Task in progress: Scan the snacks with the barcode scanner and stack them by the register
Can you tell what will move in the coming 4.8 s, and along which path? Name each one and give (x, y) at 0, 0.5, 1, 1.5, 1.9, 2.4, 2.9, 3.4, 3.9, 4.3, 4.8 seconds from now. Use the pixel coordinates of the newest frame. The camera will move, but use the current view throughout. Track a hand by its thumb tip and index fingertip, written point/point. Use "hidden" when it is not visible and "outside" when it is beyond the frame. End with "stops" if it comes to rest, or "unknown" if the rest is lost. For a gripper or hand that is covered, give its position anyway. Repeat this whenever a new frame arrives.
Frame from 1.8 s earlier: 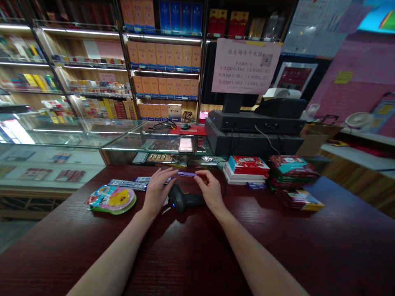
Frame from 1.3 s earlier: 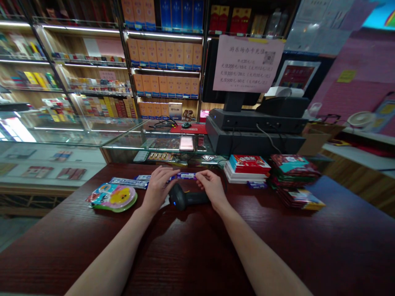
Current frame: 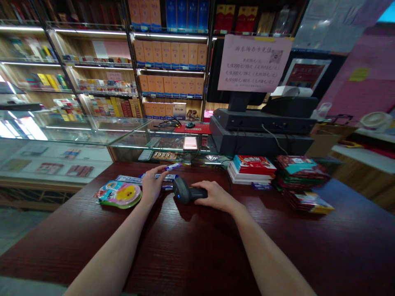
small purple candy stick: (173, 167) (175, 167) (175, 167) (175, 167) (178, 168) (189, 172) (191, 175) (191, 174) (197, 175) (213, 180) (236, 186)
left hand: (167, 171)/(166, 167) (166, 170)/(166, 167) (166, 171)/(166, 167) (167, 171)/(167, 167) (169, 172)/(169, 167) (178, 176)/(180, 171) (181, 178)/(184, 172) (181, 175)/(183, 171) (186, 176)/(189, 171) (203, 179)/(205, 177) (227, 185)/(229, 187)
right hand: (195, 203)/(190, 187) (196, 199)/(191, 185) (196, 200)/(190, 185) (193, 208)/(187, 193) (190, 203)/(187, 189) (201, 179)/(197, 170) (200, 180)/(198, 176) (201, 177)/(198, 176) (207, 177)/(204, 177) (223, 180)/(220, 180) (246, 187)/(242, 187)

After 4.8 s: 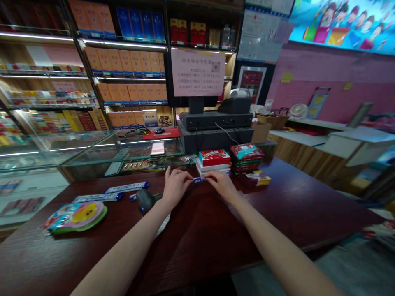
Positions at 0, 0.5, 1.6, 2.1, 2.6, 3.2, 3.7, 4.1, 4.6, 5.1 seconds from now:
small purple candy stick: (199, 179) (211, 183) (219, 178) (221, 177) (222, 177) (224, 177) (222, 176) (220, 175) (228, 177) (228, 177)
left hand: (191, 180)/(193, 181) (205, 183)/(206, 184) (210, 182)/(217, 178) (211, 182)/(219, 177) (212, 181)/(220, 177) (214, 181)/(221, 176) (209, 180)/(217, 174) (202, 178)/(207, 178) (184, 176)/(188, 174) (158, 174)/(162, 171)
right hand: (207, 178)/(204, 179) (218, 182)/(216, 182) (228, 180)/(223, 176) (230, 180)/(226, 175) (231, 181)/(226, 175) (233, 180)/(228, 175) (231, 180)/(226, 175) (223, 181)/(218, 176) (208, 180)/(202, 176) (190, 180)/(184, 177)

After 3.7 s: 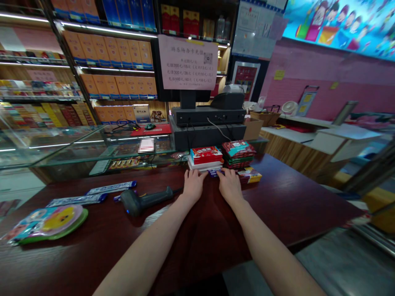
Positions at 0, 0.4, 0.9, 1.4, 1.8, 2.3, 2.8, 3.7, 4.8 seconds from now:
small purple candy stick: (117, 198) (117, 198) (117, 198) (117, 199) (117, 199) (117, 199) (119, 195) (149, 176) (153, 176)
left hand: (200, 179)/(208, 172) (192, 177)/(197, 176) (173, 175)/(178, 173) (144, 173)/(150, 170) (123, 182)/(129, 178) (116, 197)/(120, 193) (115, 194)/(119, 193) (140, 178)/(145, 176) (140, 181)/(146, 172)
right hand: (222, 178)/(217, 172) (215, 179)/(209, 174) (198, 179)/(193, 175) (180, 179)/(173, 176) (166, 181)/(158, 181) (152, 185)/(143, 188) (154, 186)/(145, 188) (163, 181)/(157, 170) (163, 179)/(162, 175)

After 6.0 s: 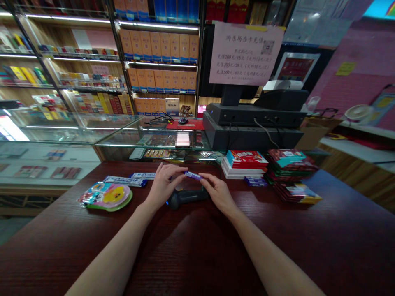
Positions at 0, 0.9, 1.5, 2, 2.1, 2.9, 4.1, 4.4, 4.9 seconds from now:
black barcode scanner: (183, 197) (178, 197) (178, 196) (186, 188) (186, 188) (184, 193) (183, 201) stops
small purple candy stick: (193, 175) (177, 167) (172, 167) (171, 166) (171, 166) (171, 167) (185, 170) (190, 173) (192, 175)
left hand: (184, 176)/(187, 171) (168, 168)/(170, 164) (165, 170)/(167, 166) (164, 169)/(167, 166) (163, 169)/(167, 165) (163, 169)/(166, 165) (174, 169)/(176, 165) (179, 171)/(182, 168) (183, 174)/(185, 171)
right hand: (201, 180)/(198, 174) (187, 206)/(185, 187) (186, 203)/(182, 188) (195, 196)/(190, 181) (194, 197)/(190, 182) (192, 201)/(188, 186) (198, 185)/(195, 174) (200, 182)/(198, 174) (202, 180)/(200, 174)

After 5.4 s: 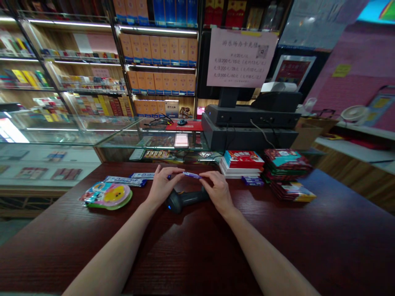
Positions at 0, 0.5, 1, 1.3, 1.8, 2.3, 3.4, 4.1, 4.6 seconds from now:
small purple candy stick: (192, 174) (196, 172) (215, 171) (232, 177) (245, 185) (248, 187) (254, 185) stops
left hand: (182, 174)/(184, 173) (185, 171)/(188, 168) (200, 176)/(208, 167) (217, 184)/(223, 174) (235, 197)/(238, 187) (239, 199)/(241, 189) (251, 197)/(248, 183) (247, 195)/(243, 182) (239, 189)/(239, 180)
right hand: (201, 178)/(199, 177) (206, 174)/(204, 173) (225, 173)/(221, 171) (241, 178)/(236, 175) (255, 186)/(250, 185) (258, 189)/(254, 187) (261, 190)/(258, 183) (260, 190)/(256, 182) (247, 186)/(242, 178)

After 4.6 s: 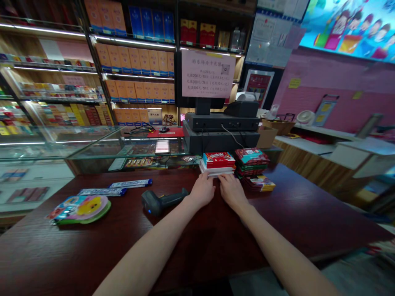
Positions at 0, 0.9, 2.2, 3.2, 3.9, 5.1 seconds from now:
long blue and white snack pack: (131, 184) (131, 184) (142, 182) (167, 176) (164, 175) (169, 176)
left hand: (214, 187)/(215, 179) (155, 175)/(160, 171) (139, 183)/(144, 171) (161, 178)/(164, 162) (147, 176)/(148, 163) (152, 179)/(153, 169)
right hand: (222, 183)/(218, 176) (187, 179)/(183, 176) (159, 182)/(154, 175) (170, 180)/(169, 172) (173, 176)/(172, 171) (179, 172)/(180, 172)

